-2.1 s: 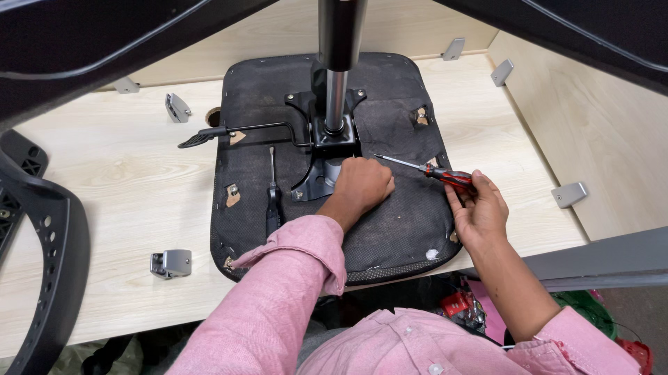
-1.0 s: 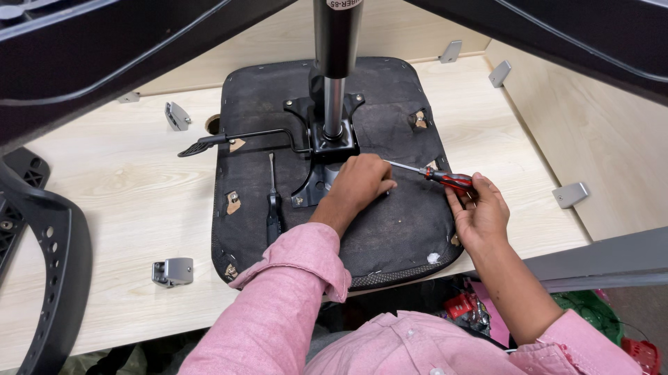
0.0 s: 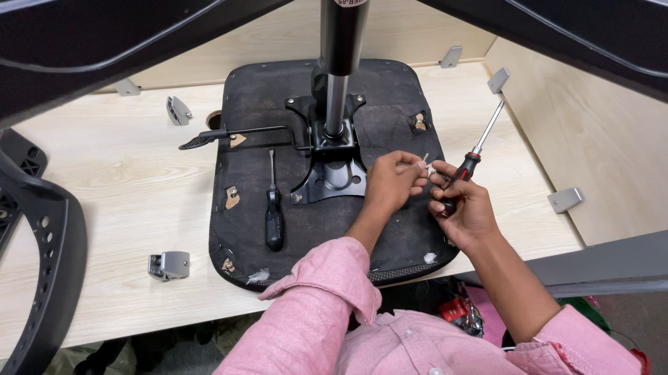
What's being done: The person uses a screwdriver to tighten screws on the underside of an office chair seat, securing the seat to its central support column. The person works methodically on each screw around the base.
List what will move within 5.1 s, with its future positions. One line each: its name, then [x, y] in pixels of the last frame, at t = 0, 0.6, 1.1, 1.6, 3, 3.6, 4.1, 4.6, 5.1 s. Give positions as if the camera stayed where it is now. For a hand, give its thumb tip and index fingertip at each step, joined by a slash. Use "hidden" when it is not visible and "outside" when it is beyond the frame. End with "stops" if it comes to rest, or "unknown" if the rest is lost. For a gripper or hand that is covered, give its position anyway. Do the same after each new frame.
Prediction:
red and black screwdriver: [473, 158] [487, 159] [468, 160] [459, 167] [401, 171] [336, 162] [329, 162] stops
black flathead screwdriver: [273, 199] [273, 199] [273, 199] [273, 199] [273, 199] [272, 188] [273, 181] [243, 184] [242, 181]
small metal screw: [425, 158] [447, 178] hidden hidden hidden hidden hidden hidden hidden
left hand: [422, 164]/[420, 164] [438, 189]/[432, 175] [396, 205]/[395, 182] [391, 216]/[395, 203] [341, 192]/[337, 177] [305, 192]/[310, 183] [303, 194]/[301, 187] [283, 189]/[273, 190] [255, 200]/[255, 172]
right hand: [447, 190]/[437, 165] [455, 174]/[454, 175] [457, 178]/[461, 185] [454, 184]/[465, 183] [417, 175]/[436, 151] [346, 158]/[355, 130] [333, 158]/[339, 131] [329, 160]/[335, 133] [333, 157]/[339, 132]

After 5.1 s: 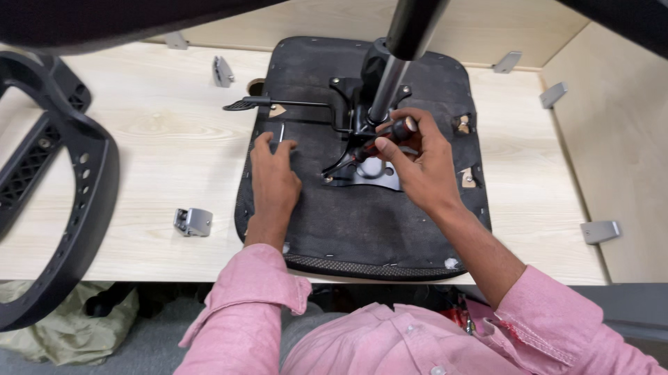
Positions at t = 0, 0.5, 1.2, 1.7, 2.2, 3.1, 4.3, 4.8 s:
black flathead screwdriver: [279, 151] [275, 165] [251, 164] [228, 183] [231, 190] stops
left hand: [286, 173]/[292, 145] [281, 177]/[276, 138] [258, 169]/[247, 131] [235, 182]/[231, 162] [225, 154]/[223, 136] [337, 189]/[326, 168] [331, 181]/[327, 178] [331, 179]/[328, 175]
right hand: [381, 141]/[392, 117] [377, 144]/[390, 120] [379, 148]/[391, 124] [381, 151]/[392, 126] [386, 147]/[396, 121] [387, 143]/[401, 109] [367, 137]/[376, 99] [371, 139]/[382, 106]

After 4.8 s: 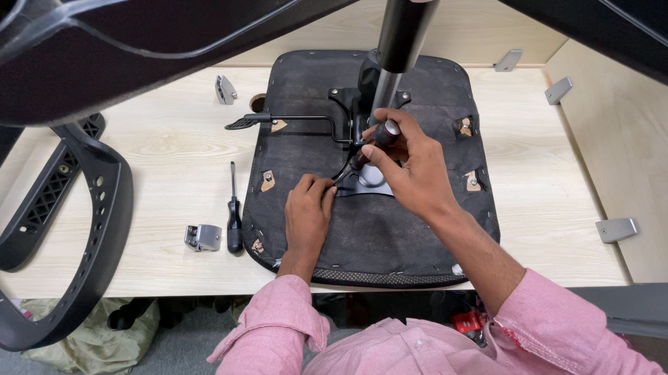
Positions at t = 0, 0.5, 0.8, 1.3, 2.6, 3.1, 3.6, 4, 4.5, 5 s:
red and black screwdriver: [362, 156] [360, 160] [362, 155] [345, 159] [337, 156] [341, 155] [335, 158] [333, 162] [333, 161] [324, 160]
right hand: [367, 149]/[376, 115] [366, 153]/[373, 119] [368, 147]/[375, 112] [338, 150]/[338, 114] [333, 141]/[327, 109] [345, 139]/[336, 99] [325, 142]/[323, 113] [319, 145]/[313, 124] [324, 141]/[319, 123] [320, 149]/[309, 119]

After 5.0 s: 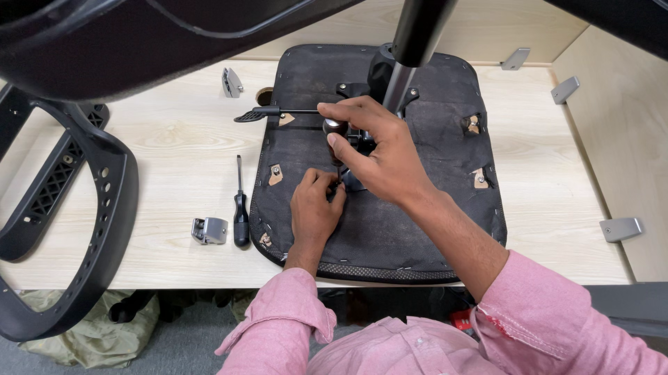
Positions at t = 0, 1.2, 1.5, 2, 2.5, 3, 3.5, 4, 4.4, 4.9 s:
red and black screwdriver: [337, 153] [344, 152] [342, 152] [344, 156] [347, 155] [352, 154] [353, 146] [351, 149] [354, 153] [354, 148]
right hand: [333, 141]/[322, 111] [336, 137]/[332, 120] [342, 142]/[327, 120] [338, 150]/[331, 126] [335, 162]/[331, 144] [355, 142]/[344, 126] [347, 152]/[341, 129] [339, 145]/[335, 126] [346, 143]/[341, 114] [355, 136]/[349, 101]

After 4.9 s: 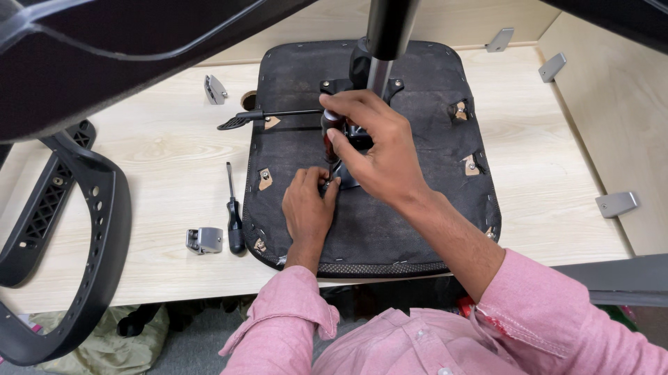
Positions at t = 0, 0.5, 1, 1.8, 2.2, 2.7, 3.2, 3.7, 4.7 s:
red and black screwdriver: [332, 147] [332, 152] [334, 153] [331, 152] [325, 154] [311, 151] [306, 160] [284, 178] [312, 145]
right hand: [332, 135]/[322, 101] [319, 138]/[312, 124] [332, 138]/[318, 114] [332, 137]/[317, 109] [318, 144]/[308, 120] [299, 148]/[288, 125] [294, 165]/[282, 144] [292, 195]/[272, 181] [301, 149]/[279, 124]

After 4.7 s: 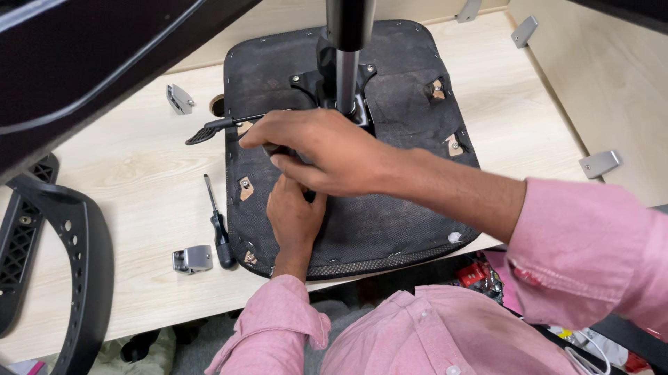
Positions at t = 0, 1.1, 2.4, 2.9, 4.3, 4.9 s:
red and black screwdriver: [286, 158] [292, 163] [301, 160] [295, 164] [295, 158] [300, 152]
right hand: [275, 163]/[247, 142] [275, 167]/[253, 142] [278, 154]/[259, 136] [290, 168]/[265, 142] [294, 156]/[280, 127] [292, 148]/[280, 119]

